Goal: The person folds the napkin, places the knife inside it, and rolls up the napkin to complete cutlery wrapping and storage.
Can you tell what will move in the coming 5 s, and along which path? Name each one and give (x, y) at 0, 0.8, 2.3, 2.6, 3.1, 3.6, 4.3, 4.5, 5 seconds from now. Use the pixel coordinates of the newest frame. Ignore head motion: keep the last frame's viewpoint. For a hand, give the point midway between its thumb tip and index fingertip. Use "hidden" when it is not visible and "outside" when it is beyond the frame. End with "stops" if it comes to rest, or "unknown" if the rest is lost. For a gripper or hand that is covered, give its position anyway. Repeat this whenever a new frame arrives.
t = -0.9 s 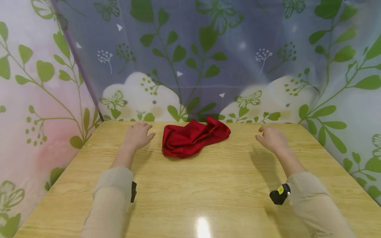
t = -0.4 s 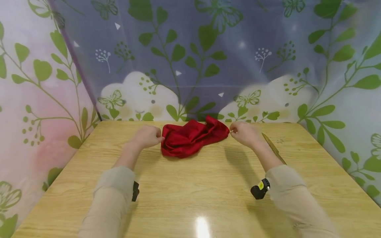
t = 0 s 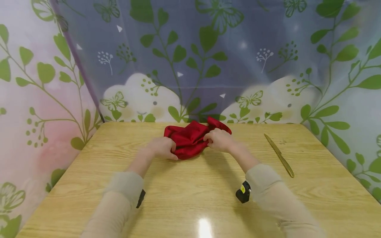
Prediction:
red cloth napkin: (193, 139) (192, 136) (193, 134) (192, 134) (187, 135) (182, 131) (200, 133) (201, 141) (202, 141)
left hand: (175, 154) (172, 143) (153, 128) (147, 122) (137, 114) (123, 113) (129, 121) (134, 129) (136, 125)
right hand: (207, 141) (204, 145) (230, 126) (235, 131) (235, 136) (241, 122) (259, 101) (259, 117) (261, 118)

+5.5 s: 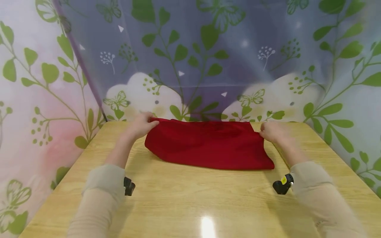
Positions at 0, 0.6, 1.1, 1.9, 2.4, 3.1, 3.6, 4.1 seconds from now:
red cloth napkin: (207, 144) (210, 149) (218, 145) (214, 148) (213, 148) (212, 152) (212, 150) (212, 149)
left hand: (160, 122) (184, 129) (167, 145) (159, 139) (155, 142) (158, 142) (167, 139) (179, 152)
right hand: (251, 131) (191, 128) (230, 112) (197, 157) (191, 162) (247, 147) (244, 147) (240, 151)

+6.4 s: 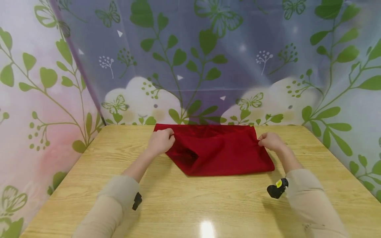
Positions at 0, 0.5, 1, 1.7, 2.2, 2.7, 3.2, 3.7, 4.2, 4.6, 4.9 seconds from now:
red cloth napkin: (214, 150) (215, 148) (216, 148) (217, 155) (216, 154) (215, 155) (217, 153) (215, 155) (210, 164) (209, 167) (208, 168)
left hand: (174, 137) (170, 124) (170, 124) (174, 151) (183, 148) (164, 157) (155, 131) (157, 142) (152, 177) (150, 192) (145, 202)

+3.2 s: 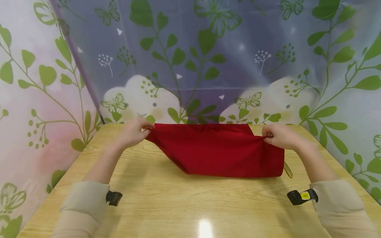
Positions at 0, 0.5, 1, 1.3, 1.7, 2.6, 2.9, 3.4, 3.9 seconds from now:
red cloth napkin: (215, 151) (214, 153) (209, 162) (209, 165) (207, 166) (207, 170) stops
left hand: (154, 130) (157, 140) (152, 175) (149, 190) (144, 199) (148, 202) (159, 188) (155, 187) (154, 188)
right hand: (262, 138) (261, 152) (255, 175) (256, 185) (262, 193) (254, 209) (250, 193) (251, 187) (251, 186)

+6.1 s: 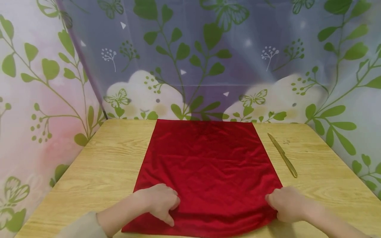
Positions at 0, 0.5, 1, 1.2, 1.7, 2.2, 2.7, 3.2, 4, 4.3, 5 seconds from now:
red cloth napkin: (208, 169) (207, 168) (206, 168) (205, 168) (203, 173) (199, 172) (192, 167) (186, 162) (182, 156) (181, 155) (180, 152)
left hand: (171, 213) (172, 213) (171, 212) (179, 202) (210, 164) (232, 151) (210, 132) (184, 114) (164, 112) (161, 112) (160, 115)

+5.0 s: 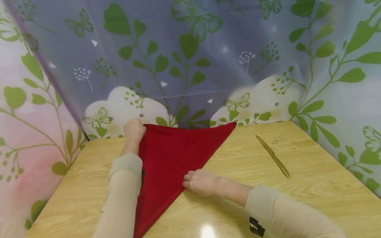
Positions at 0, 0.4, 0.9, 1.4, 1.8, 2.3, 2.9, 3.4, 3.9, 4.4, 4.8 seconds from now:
left hand: (144, 129) (152, 139) (142, 158) (140, 156) (140, 155) (142, 150) (147, 156) (179, 188) (169, 196) (156, 204) (149, 202)
right hand: (188, 183) (187, 184) (189, 182) (190, 182) (190, 182) (188, 181) (192, 176) (197, 165) (204, 157) (214, 155) (221, 164)

